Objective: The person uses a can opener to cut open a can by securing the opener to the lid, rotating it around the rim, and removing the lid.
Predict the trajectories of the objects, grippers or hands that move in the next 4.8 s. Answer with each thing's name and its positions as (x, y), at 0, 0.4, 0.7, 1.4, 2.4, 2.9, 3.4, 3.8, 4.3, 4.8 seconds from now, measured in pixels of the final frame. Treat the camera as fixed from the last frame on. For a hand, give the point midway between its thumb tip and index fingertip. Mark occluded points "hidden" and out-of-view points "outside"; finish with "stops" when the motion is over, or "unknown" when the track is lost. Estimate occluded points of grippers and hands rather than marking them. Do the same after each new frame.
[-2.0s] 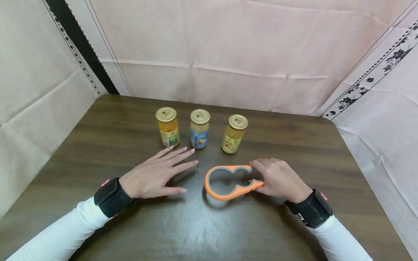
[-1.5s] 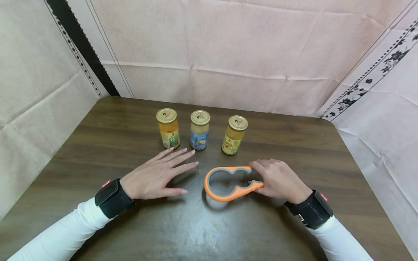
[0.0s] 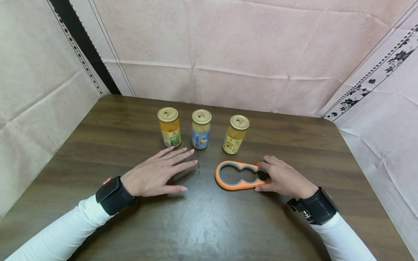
right hand: (253, 177) (243, 173) unknown

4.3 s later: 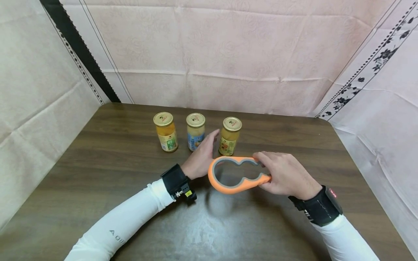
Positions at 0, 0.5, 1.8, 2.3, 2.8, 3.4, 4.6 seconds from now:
orange and grey jar opener: (242, 174) (241, 176) (239, 179) (240, 179) (242, 178) (241, 180) (232, 180)
glass jar with yellow label: (229, 138) (229, 137) (230, 141) (229, 147) (228, 152) (224, 162) (217, 177)
gold metal jar lid: (232, 124) (232, 124) (233, 127) (232, 134) (231, 138) (226, 149) (219, 165)
left hand: (222, 145) (228, 134) (235, 136) (234, 140) (234, 146) (230, 157) (226, 177)
right hand: (256, 169) (254, 170) (253, 173) (253, 173) (255, 172) (254, 173) (245, 172)

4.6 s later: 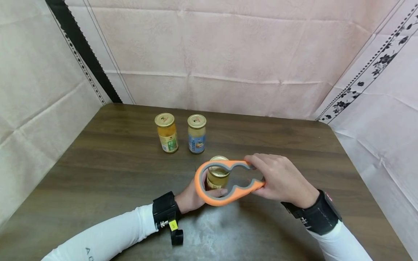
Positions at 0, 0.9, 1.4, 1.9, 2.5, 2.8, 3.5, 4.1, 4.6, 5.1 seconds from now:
orange and grey jar opener: (233, 181) (216, 172) (214, 171) (213, 170) (213, 167) (214, 166) (215, 166) (214, 167) (213, 168) (212, 170)
right hand: (245, 173) (229, 166) (230, 164) (231, 165) (233, 170) (233, 169) (238, 174) (240, 171) (240, 170) (238, 168)

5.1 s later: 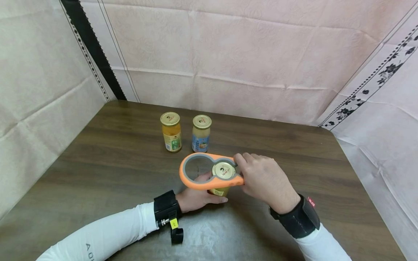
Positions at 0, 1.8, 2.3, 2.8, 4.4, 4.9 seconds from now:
orange and grey jar opener: (216, 171) (216, 178) stops
left hand: (229, 184) (224, 170) (226, 172) (227, 169) (231, 184) (230, 182)
right hand: (242, 169) (235, 157) (233, 154) (233, 151) stops

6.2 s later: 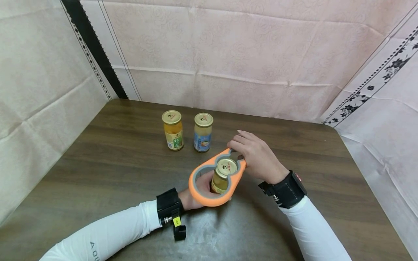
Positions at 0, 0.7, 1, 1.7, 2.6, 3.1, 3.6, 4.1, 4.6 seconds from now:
orange and grey jar opener: (219, 176) (221, 166) (223, 162) (231, 160) (231, 163) (235, 165) (234, 177) (232, 186) (231, 191)
glass jar with yellow label: (223, 180) (224, 179) (225, 179) (227, 179) (233, 174) (237, 167) (240, 158) (240, 155) (240, 150)
gold metal jar lid: (227, 167) (227, 160) (229, 159) (238, 158) (238, 160) (241, 164) (239, 174) (236, 180) hidden
left hand: (233, 177) (231, 184) (231, 185) (232, 183) (237, 175) (248, 172) (247, 167) (242, 162) (239, 157)
right hand: (233, 151) (234, 150) (237, 152) (246, 151) (249, 152) (255, 155) (255, 166) (251, 175) (248, 180)

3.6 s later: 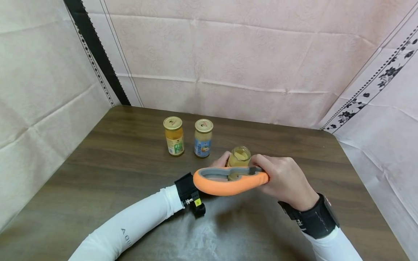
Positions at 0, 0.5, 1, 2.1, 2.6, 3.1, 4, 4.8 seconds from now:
orange and grey jar opener: (233, 181) (231, 189) (231, 195) (231, 194) (229, 193) (229, 193) (225, 196) (226, 186)
glass jar with yellow label: (238, 162) (239, 159) (239, 155) (241, 145) stops
gold metal jar lid: (238, 178) (235, 183) hidden hidden hidden hidden outside outside
left hand: (246, 171) (241, 167) (239, 162) (241, 151) (238, 146) (232, 149) (215, 162) (204, 162)
right hand: (253, 170) (249, 179) (247, 184) (247, 191) (245, 191) (244, 192) (241, 194) (244, 191)

